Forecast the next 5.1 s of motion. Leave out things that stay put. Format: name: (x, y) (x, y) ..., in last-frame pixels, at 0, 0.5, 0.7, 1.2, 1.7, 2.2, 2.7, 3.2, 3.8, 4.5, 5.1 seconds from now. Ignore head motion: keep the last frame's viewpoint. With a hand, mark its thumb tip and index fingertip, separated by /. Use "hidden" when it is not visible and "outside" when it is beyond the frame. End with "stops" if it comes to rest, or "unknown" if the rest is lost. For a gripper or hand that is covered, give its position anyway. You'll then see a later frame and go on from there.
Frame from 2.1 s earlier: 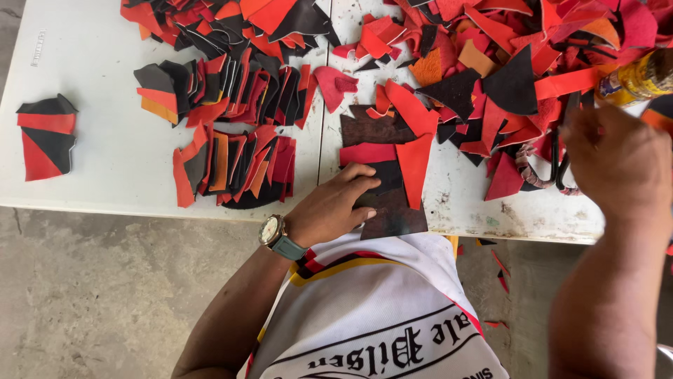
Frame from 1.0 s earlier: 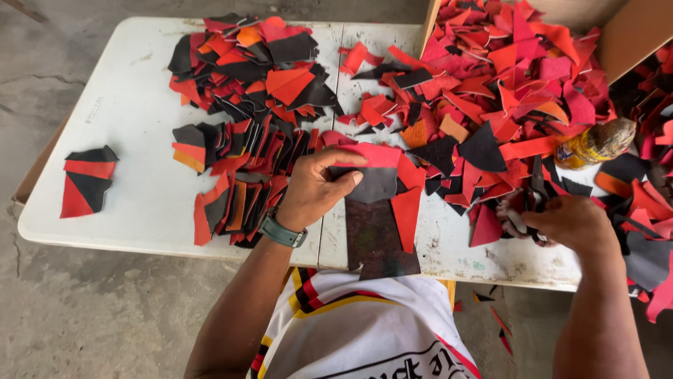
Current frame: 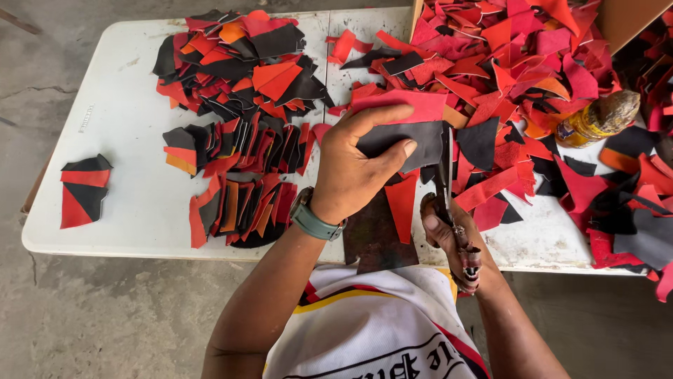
red and black joined leather piece: (402, 128) (405, 133) (407, 138) (408, 140) (420, 165) (378, 203) (366, 210) (366, 211) (364, 211) (367, 212) (362, 203)
scissors with wrapped handles: (448, 205) (450, 209) (448, 209) (444, 215) (453, 214) (490, 195) (487, 188) stops
left hand: (409, 143)/(405, 109) (410, 149)/(409, 115) (411, 154)/(407, 121) (413, 156)/(410, 123) (423, 181)/(424, 153) (375, 196)/(369, 163) (356, 199)/(351, 191) (355, 201)/(343, 196) (354, 204)/(347, 194) (356, 198)/(350, 187) (373, 234)/(388, 208)
right hand: (420, 219)/(423, 220) (421, 225)/(428, 227) (419, 218)/(425, 228) (418, 218)/(418, 231) (426, 217)/(426, 226) (483, 214)/(493, 215) (402, 211)/(417, 168) (405, 188)/(408, 181) (402, 190)/(408, 183) (404, 190)/(408, 178) (396, 202)/(407, 171)

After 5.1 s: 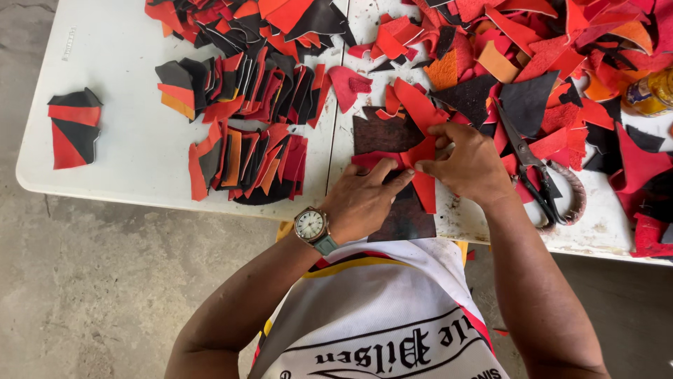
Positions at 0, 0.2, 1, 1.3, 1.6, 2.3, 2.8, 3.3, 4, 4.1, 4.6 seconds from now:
red and black joined leather piece: (379, 164) (378, 166) (380, 165) (390, 168) (380, 166) (381, 164) (380, 168) (381, 175) (386, 177) (386, 188) (386, 189)
large orange-red leather triangle: (423, 174) (421, 173) (423, 172) (423, 172) (423, 172) (423, 172) (423, 172) (423, 172) (423, 170) (423, 178) (421, 160)
dark brown rectangular sheet: (400, 205) (400, 205) (400, 205) (400, 205) (400, 205) (400, 205) (400, 205) (400, 205) (392, 178) (393, 186) (383, 163)
left hand: (388, 199)/(408, 172) (385, 199)/(410, 172) (392, 192)/(413, 172) (386, 197)/(408, 181) (387, 195)/(407, 178) (383, 199)/(406, 178) (389, 209)/(406, 189) (373, 220)/(354, 166) (381, 211)/(383, 143) (378, 220)/(382, 155) (379, 222)/(379, 147)
right hand: (418, 166)/(434, 131) (423, 168)/(435, 130) (442, 195)/(452, 166) (420, 221)/(425, 205) (425, 249)/(429, 232) (420, 245)/(426, 228) (423, 222)/(428, 201) (446, 185)/(450, 155) (415, 249)/(416, 204) (416, 260)/(414, 214) (421, 210)/(431, 185)

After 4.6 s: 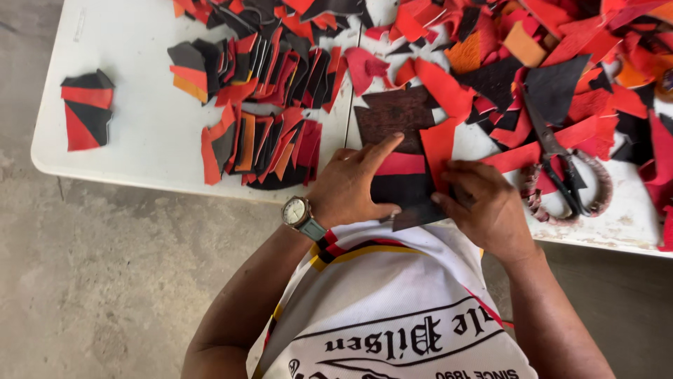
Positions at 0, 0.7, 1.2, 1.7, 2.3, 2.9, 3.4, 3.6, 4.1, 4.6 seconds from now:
red and black joined leather piece: (402, 177) (390, 167) (396, 178) (397, 182) (396, 182) (395, 185) (400, 180) (399, 180) (399, 180) (395, 170)
large orange-red leather triangle: (439, 147) (423, 142) (486, 138) (440, 175) (437, 177) (437, 177) (437, 177) (438, 174) (435, 174) (523, 148)
dark brown rectangular sheet: (401, 149) (398, 136) (413, 141) stops
left hand: (393, 210)/(396, 133) (387, 198)/(380, 129) (387, 209)/(399, 136) (392, 218)/(397, 173) (392, 219)/(394, 176) (349, 240)/(339, 165) (404, 210)/(388, 153) (401, 206)/(382, 149) (388, 187)/(382, 158) (384, 164)/(383, 147)
right hand: (437, 199)/(448, 173) (445, 181)/(453, 137) (473, 168)/(470, 163) (448, 192)/(457, 173) (443, 229)/(460, 172) (489, 218)/(492, 178) (453, 190)/(472, 154) (430, 188)/(457, 145) (431, 187)/(453, 151) (531, 146)/(533, 140)

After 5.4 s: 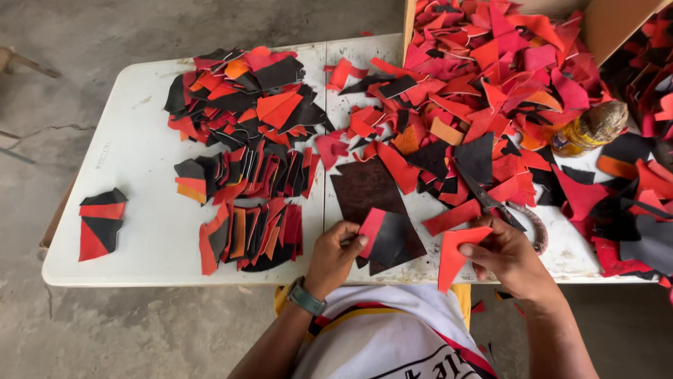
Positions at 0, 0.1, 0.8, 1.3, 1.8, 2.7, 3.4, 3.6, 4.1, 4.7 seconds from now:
red and black joined leather piece: (382, 236) (384, 236) (377, 226) (381, 241) (372, 196) (363, 196) stops
large orange-red leather triangle: (457, 253) (441, 239) (448, 232) (427, 267) (422, 269) (549, 211) (549, 198) (556, 197) stops
long orange-red leather scrap: (397, 167) (397, 167) (397, 167) (397, 167) (397, 167) (397, 167) (401, 177) (402, 123) (345, 61) (394, 127)
left hand: (366, 237)/(362, 230) (365, 238)/(360, 233) (362, 229)/(356, 226) (369, 233)/(367, 225) (365, 186)/(365, 180) (352, 186)/(351, 179) (386, 170)/(396, 159) (382, 131)/(381, 123) (346, 76)/(339, 69) (369, 167)/(359, 163)
right hand: (463, 247)/(464, 237) (456, 245)/(463, 234) (459, 237)/(460, 228) (425, 267)/(432, 266) (425, 275)/(431, 252) (545, 209)/(566, 200) (538, 214)/(569, 183) (545, 214)/(581, 184) (543, 214)/(571, 207) (546, 212)/(577, 197)

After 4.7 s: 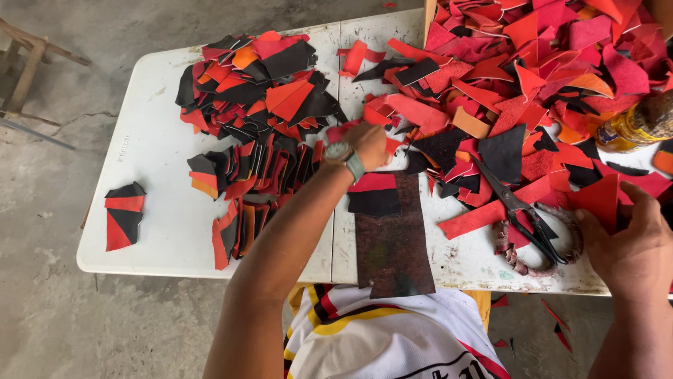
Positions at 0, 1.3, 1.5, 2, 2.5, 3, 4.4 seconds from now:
red and black joined leather piece: (373, 194) (373, 194) (373, 194) (373, 194) (373, 194) (373, 194) (382, 209)
scissors with wrapped handles: (512, 203) (512, 203) (515, 206) (553, 220) (458, 229) (469, 231) (508, 211)
small orange-red leather piece: (391, 147) (323, 182) (341, 185) (359, 191) (419, 189) (450, 207) (431, 227)
left hand: (385, 159)/(374, 155) (340, 194)/(331, 162) (355, 195)/(347, 163) (373, 214)/(364, 162) (426, 203)/(421, 152) (459, 221)/(457, 167) (394, 197)/(386, 184)
right hand: (582, 215)/(623, 198) (551, 246)/(568, 224) (531, 251)/(552, 221) (543, 246)/(549, 239) (439, 252)/(437, 249) (438, 237)/(436, 243) (438, 243)/(431, 194)

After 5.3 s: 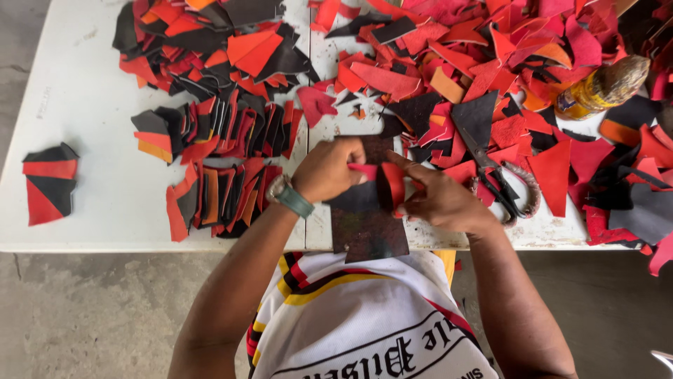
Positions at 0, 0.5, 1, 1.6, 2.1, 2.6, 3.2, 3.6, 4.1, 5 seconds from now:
red and black joined leather piece: (360, 185) (347, 185) (347, 185) (347, 185) (337, 176) (325, 169) (344, 184) (338, 178) (348, 184) (336, 165)
small orange-red leather piece: (393, 186) (380, 186) stops
small glass glue jar: (578, 101) (587, 97) (448, 174) (338, 110) stops
yellow jar lid with crusted lump: (620, 80) (622, 74) (666, 149) (535, 104) stops
left hand: (367, 182)/(360, 166) (386, 124)/(373, 97) (462, 205)/(472, 168) (350, 135)/(320, 85) (342, 176)/(333, 166) (322, 159)/(322, 147) (344, 161)/(351, 148) (336, 153)/(343, 136) (344, 160)/(349, 150) (329, 142)/(333, 128)
right hand: (405, 212)/(395, 156) (577, 90)/(631, 66) (609, 138)/(639, 100) (383, 128)/(348, 97) (373, 119)/(352, 114) (409, 126)/(376, 105) (414, 193)/(384, 158) (403, 224)/(368, 209) (411, 189)/(386, 143) (395, 228)/(364, 211)

